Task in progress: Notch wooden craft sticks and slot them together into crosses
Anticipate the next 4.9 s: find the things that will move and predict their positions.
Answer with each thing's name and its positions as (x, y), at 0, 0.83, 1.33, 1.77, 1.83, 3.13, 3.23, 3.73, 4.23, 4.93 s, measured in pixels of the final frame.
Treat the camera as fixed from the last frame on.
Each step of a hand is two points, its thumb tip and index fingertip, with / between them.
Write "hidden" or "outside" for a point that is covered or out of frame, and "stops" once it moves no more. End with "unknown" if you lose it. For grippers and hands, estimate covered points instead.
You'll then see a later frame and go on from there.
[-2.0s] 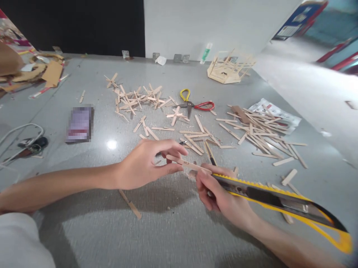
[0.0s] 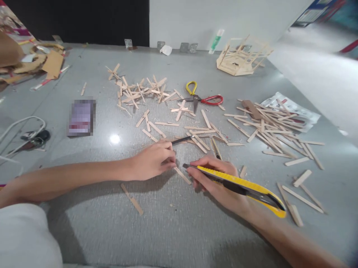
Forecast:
yellow utility knife: (238, 186) (227, 179) (220, 176) (216, 176) (216, 176) (228, 175) (229, 175) (232, 173) (225, 175) (221, 181)
wooden craft stick: (180, 173) (186, 168) (185, 167) (184, 167) (184, 167) (185, 168) (184, 168) (182, 162) (182, 167) (180, 166)
left hand: (176, 165)/(173, 165) (178, 182)/(186, 174) (178, 183)/(189, 170) (179, 184)/(189, 167) (179, 185)/(189, 167) (177, 184)/(185, 169) (176, 183)/(183, 171) (182, 177)/(175, 169) (170, 167)/(176, 170) (168, 167)/(171, 170)
right hand: (188, 169)/(191, 172) (190, 158)/(197, 171) (188, 158)/(194, 169) stops

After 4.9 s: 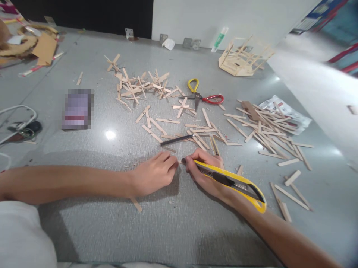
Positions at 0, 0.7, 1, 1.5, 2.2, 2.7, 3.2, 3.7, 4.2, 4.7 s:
yellow utility knife: (227, 180) (226, 181) (225, 181) (234, 182) (245, 141) stops
wooden craft stick: (180, 163) (180, 163) (180, 163) (181, 160) (176, 167) (181, 152) (189, 133) (202, 122) (216, 116) (211, 155)
scissors with red and yellow handles: (200, 97) (200, 97) (200, 97) (200, 97) (200, 97) (200, 97) (201, 96) (236, 85) (245, 187) (219, 187)
left hand: (167, 165)/(171, 167) (168, 165)/(170, 167) (168, 165)/(171, 166) (168, 165)/(173, 166) (156, 167)/(167, 172) (170, 159)/(174, 161) (180, 143)/(184, 148) (189, 132)/(183, 145) (195, 125)/(183, 145) (198, 153)/(192, 170)
right hand: (186, 158)/(192, 168) (185, 158)/(190, 170) (185, 157)/(190, 170) (198, 150)/(196, 152) (248, 129)/(239, 120) (228, 115)/(217, 105) (201, 97)/(197, 91) (218, 93)/(224, 102) (261, 205)/(195, 187) (223, 222)/(190, 178)

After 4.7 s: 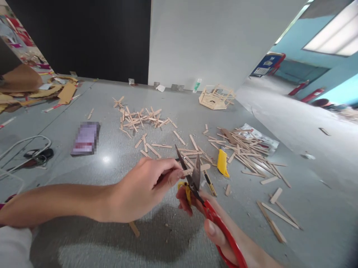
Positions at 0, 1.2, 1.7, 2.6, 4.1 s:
wooden craft stick: (191, 171) (193, 177) (193, 178) (193, 182) (193, 181)
scissors with red and yellow handles: (199, 197) (199, 197) (198, 198) (199, 204) (195, 200)
left hand: (181, 170)/(180, 185) (184, 177)/(191, 195) (184, 178)/(190, 196) (186, 181)/(185, 203) (188, 181)/(185, 199)
right hand: (206, 228)/(182, 195) (210, 252)/(184, 198) (202, 244)/(181, 200) (193, 217)/(186, 219) (212, 237)/(178, 199)

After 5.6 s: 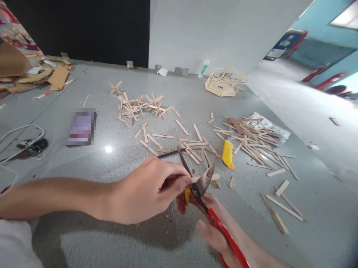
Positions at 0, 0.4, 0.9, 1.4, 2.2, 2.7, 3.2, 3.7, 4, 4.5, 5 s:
left hand: (190, 182)/(188, 205) (191, 180)/(188, 202) (189, 180)/(188, 202) (190, 178)/(187, 197) (190, 177)/(188, 199) (189, 175)/(189, 200) (188, 178)/(186, 201) (190, 176)/(185, 198) (185, 177)/(184, 193) (185, 177)/(184, 191) (193, 175)/(188, 192)
right hand: (196, 228)/(177, 205) (201, 237)/(180, 198) (205, 236)/(180, 193) (198, 230)/(168, 203) (207, 235)/(180, 196) (198, 218)/(178, 198) (195, 213)/(179, 199) (189, 208)/(183, 217) (192, 211)/(182, 221) (200, 207)/(186, 220) (191, 221)/(167, 208)

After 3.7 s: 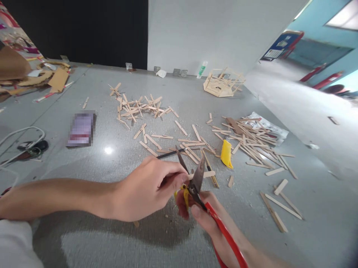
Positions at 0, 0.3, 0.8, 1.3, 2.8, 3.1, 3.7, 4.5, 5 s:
left hand: (188, 175)/(183, 197) (183, 176)/(182, 192) (183, 176)/(182, 190) (191, 174)/(186, 191) (195, 176)/(191, 190) (191, 176)/(189, 192) (190, 178)/(189, 194) (190, 178)/(190, 193) (193, 175)/(186, 188)
right hand: (187, 207)/(182, 216) (190, 209)/(181, 220) (198, 206)/(185, 219) (189, 219)/(165, 208) (199, 217)/(179, 198) (199, 222)/(176, 197) (189, 226)/(162, 207) (195, 215)/(176, 211) (201, 229)/(178, 204)

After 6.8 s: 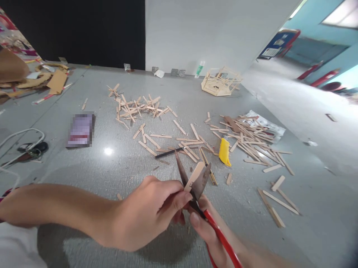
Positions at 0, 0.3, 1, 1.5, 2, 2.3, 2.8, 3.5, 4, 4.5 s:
wooden craft stick: (191, 181) (191, 179) (194, 179) (195, 177) (194, 187) (192, 190) (195, 189) (196, 186) stops
scissors with red and yellow handles: (198, 208) (198, 207) (200, 204) (202, 203) (200, 207) (198, 209) (200, 211) stops
left hand: (186, 192)/(175, 218) (186, 188)/(174, 215) (189, 183)/(180, 213) (187, 181)/(186, 210) (187, 191)/(186, 219) (183, 195)/(176, 226) (184, 194)/(182, 224) (190, 194)/(176, 223) (192, 194)/(177, 226) (195, 197)/(175, 227)
right hand: (188, 211)/(179, 227) (190, 211)/(175, 223) (195, 224)/(176, 204) (199, 224)/(177, 199) (193, 235)/(176, 208) (191, 235)/(173, 204) (192, 219)/(178, 215) (190, 217)/(178, 219) (189, 213)/(180, 219) (188, 213)/(166, 223)

